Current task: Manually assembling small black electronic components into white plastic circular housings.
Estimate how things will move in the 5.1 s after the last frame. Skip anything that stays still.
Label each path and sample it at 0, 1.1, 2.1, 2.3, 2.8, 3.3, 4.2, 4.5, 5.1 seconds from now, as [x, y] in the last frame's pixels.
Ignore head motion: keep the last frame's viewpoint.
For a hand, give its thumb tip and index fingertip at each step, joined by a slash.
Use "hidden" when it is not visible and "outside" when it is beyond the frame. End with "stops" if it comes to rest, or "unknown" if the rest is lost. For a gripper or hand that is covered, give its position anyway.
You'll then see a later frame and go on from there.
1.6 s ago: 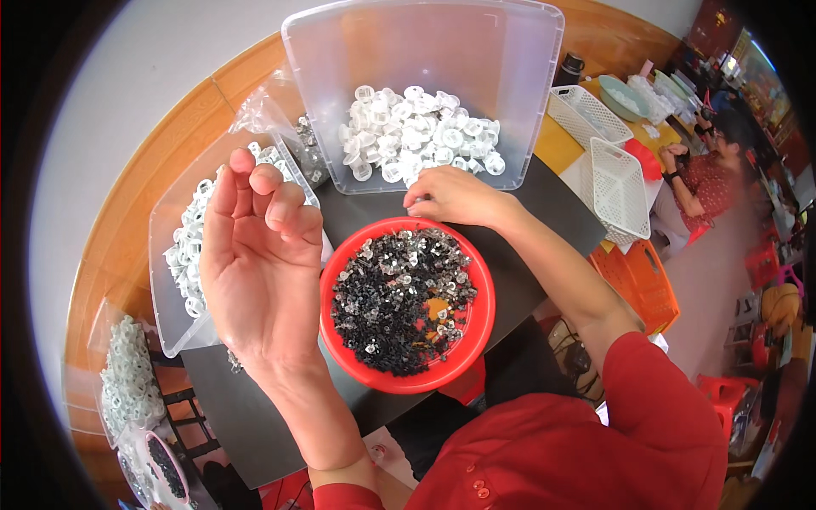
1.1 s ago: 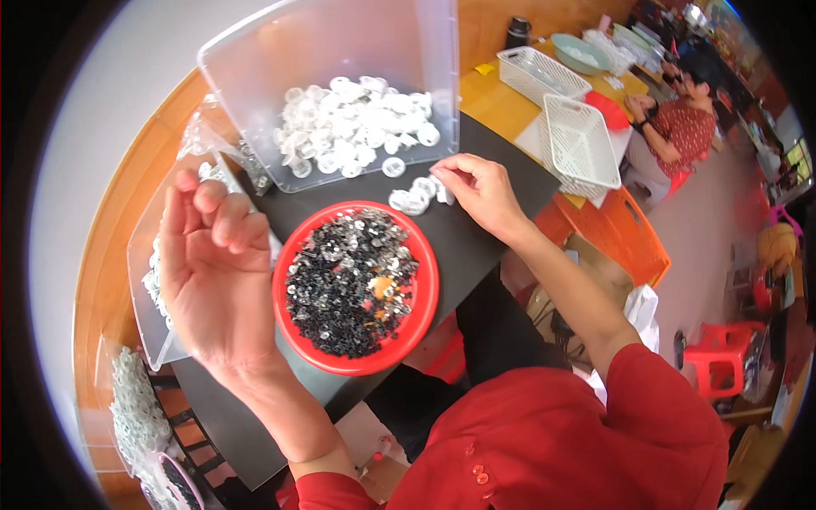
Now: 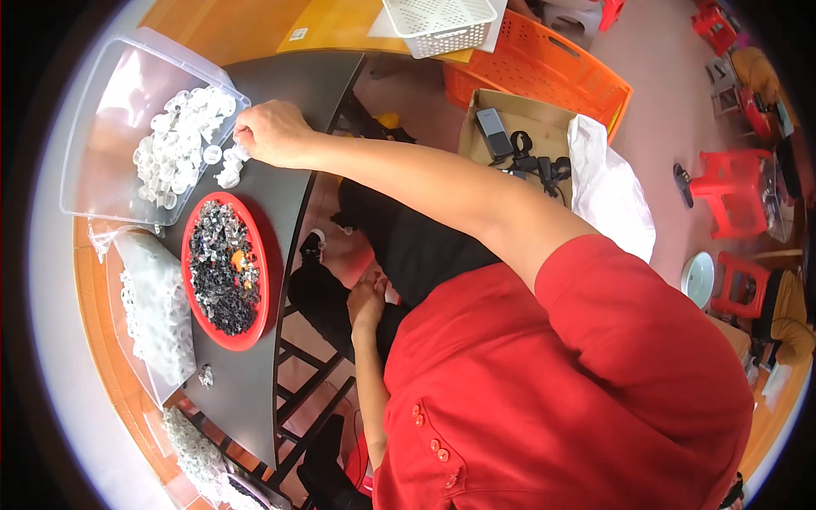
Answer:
white plastic circular housing: [227, 178] [227, 178] [227, 178] [231, 176] [187, 228] [179, 264] [196, 272] [201, 275] [200, 278]
small black and metal component: hidden hidden hidden hidden hidden hidden [208, 265] [185, 267] [188, 264]
left hand: [382, 281]/[376, 275] [385, 276]/[381, 272] [385, 297]/[381, 290] [351, 331]/[348, 320] [197, 259]/[171, 241] [176, 277]/[169, 260] [185, 275]/[188, 259] [184, 274]/[194, 264] [202, 270]/[202, 271]
right hand: [237, 136]/[240, 138] [249, 129]/[253, 128] [245, 142]/[245, 137] [240, 170]/[236, 163] [187, 222]/[190, 216] [184, 251]/[187, 245] [214, 258]/[211, 257] [189, 258]/[179, 259] [186, 261]/[185, 253]

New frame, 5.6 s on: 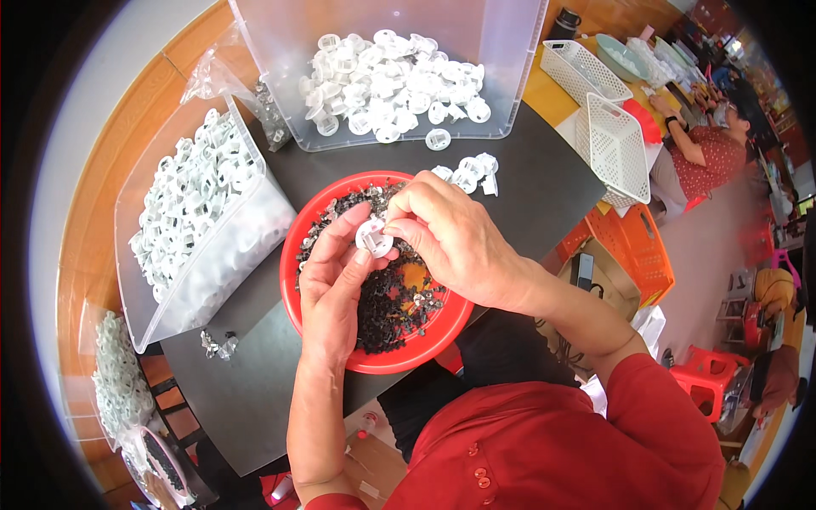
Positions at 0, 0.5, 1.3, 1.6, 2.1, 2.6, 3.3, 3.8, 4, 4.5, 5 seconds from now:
white plastic circular housing: [374, 238] [370, 238] [356, 239] [351, 243] [357, 244] [358, 228] [357, 228] [363, 231] [356, 233] [338, 237] [340, 237]
small black and metal component: [376, 237] [372, 239] [359, 239] [359, 241] [359, 244] [360, 228] [359, 231] [359, 234] [359, 234] hidden hidden
left hand: [368, 248]/[367, 214] [368, 251]/[365, 221] [351, 247]/[351, 223] [346, 246]/[343, 226] [356, 252]/[348, 229] [351, 246]/[346, 214] [355, 246]/[345, 219] [358, 246]/[353, 221] [350, 244]/[348, 216] [325, 241]/[330, 210] [329, 241]/[334, 207]
right hand: [397, 225]/[404, 217] [390, 245]/[393, 241] [375, 234]/[366, 230] [372, 240]/[366, 235] [371, 235]/[370, 234] [382, 219]/[379, 211] [368, 236]/[377, 230] [367, 229]/[380, 220] [365, 230]/[369, 225] [360, 230]/[359, 223] [427, 270]/[430, 268]

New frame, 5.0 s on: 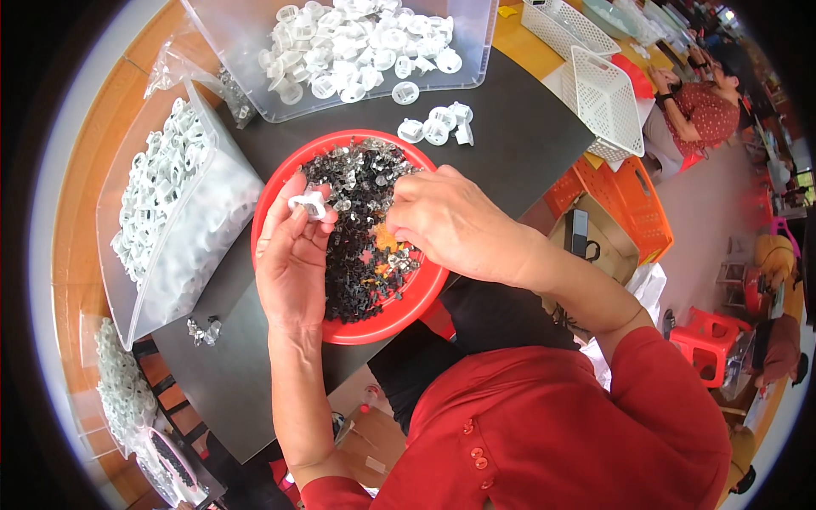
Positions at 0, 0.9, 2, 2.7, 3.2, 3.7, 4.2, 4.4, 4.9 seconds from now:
white plastic circular housing: [307, 204] [322, 210] [321, 222] [341, 229] [346, 204] [344, 203] [336, 205] [322, 202] [334, 202]
left hand: [293, 209]/[299, 174] [299, 208]/[318, 181] [339, 215]/[336, 208] [326, 212]/[336, 208] [330, 208]/[339, 179] [331, 212]/[335, 184] [329, 218]/[330, 194] [315, 214]/[319, 193] [319, 210]/[325, 182]
right hand: [401, 230]/[404, 228] [406, 241]/[402, 240] [365, 203]/[372, 197] [361, 211]/[361, 205] [368, 210]/[370, 201] [366, 211]/[367, 205] [349, 216]/[351, 208] [337, 209]/[338, 201] [347, 211]/[351, 195]

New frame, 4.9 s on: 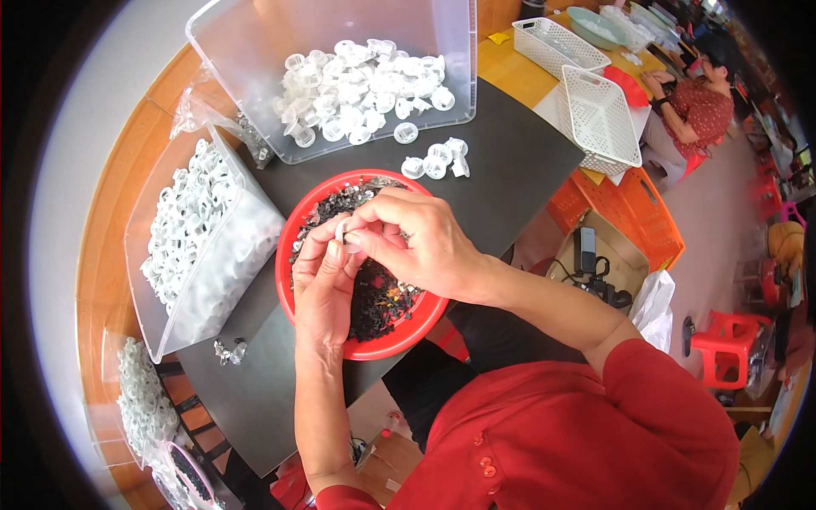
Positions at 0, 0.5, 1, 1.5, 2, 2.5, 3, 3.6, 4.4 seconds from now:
white plastic circular housing: [345, 235] [347, 233] [465, 253] hidden hidden hidden hidden hidden hidden
white plastic circular housing: [413, 167] [413, 167] [413, 167] [413, 168] [412, 168] [405, 171] [408, 169] [347, 224] [342, 242]
small black and metal component: hidden [347, 235] [465, 253] hidden hidden hidden hidden hidden hidden
left hand: [333, 242]/[337, 218] [333, 241]/[331, 206] [330, 236]/[353, 207] [328, 234]/[359, 208] [328, 239]/[357, 215] unknown
right hand: [357, 242]/[359, 228] [364, 253]/[355, 217] [475, 265]/[480, 236] [364, 167]/[360, 158] [426, 170]/[415, 156] [415, 172]/[404, 164] [415, 171]/[404, 165] [360, 216]/[341, 206] [354, 236]/[350, 232]

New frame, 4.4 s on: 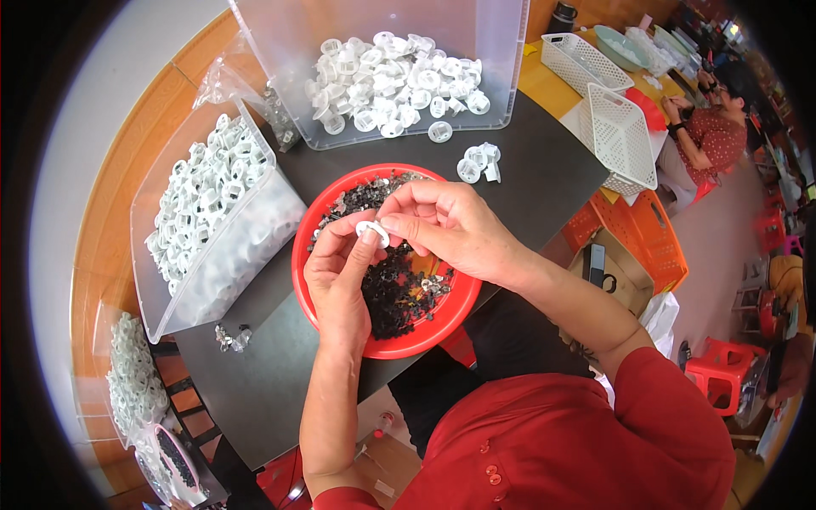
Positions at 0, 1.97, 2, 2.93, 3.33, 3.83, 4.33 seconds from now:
right hand: [389, 227]/[383, 224] [435, 263]/[437, 256] [435, 265]/[437, 258] [434, 262]/[440, 260] [435, 260]/[442, 259] [424, 271]/[424, 267] [423, 274]/[424, 272]

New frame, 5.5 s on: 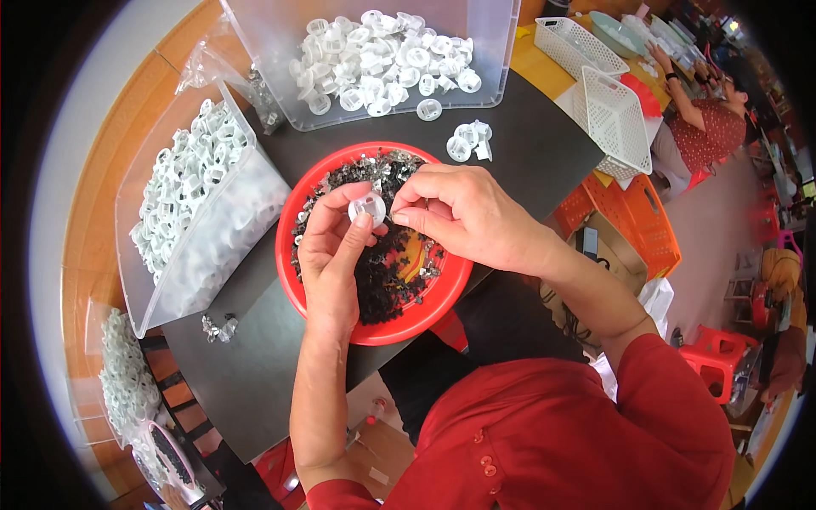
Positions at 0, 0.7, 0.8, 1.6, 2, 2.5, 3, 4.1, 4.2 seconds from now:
white plastic circular housing: [367, 210] [380, 226] [379, 226] [384, 233] [383, 233] [376, 233] [364, 228] [251, 106] [257, 107]
small black and metal component: [390, 217] [382, 204] [382, 204] [384, 214] [388, 216] [386, 217] hidden [244, 69] [242, 72]
left hand: [367, 214]/[366, 188] [378, 218]/[380, 209] [377, 217]/[379, 209] [378, 219]/[381, 212] [382, 220]/[382, 216] [380, 221]/[377, 213] [349, 219]/[355, 199] [221, 93]/[242, 79] [226, 95]/[251, 76]
right hand: [405, 219]/[409, 210] [399, 206]/[398, 203] [400, 207]/[398, 202] [404, 212]/[396, 202] [404, 215]/[397, 205] [399, 212]/[393, 203] [386, 209]/[354, 200] [250, 64]/[224, 73] [252, 62]/[226, 70]

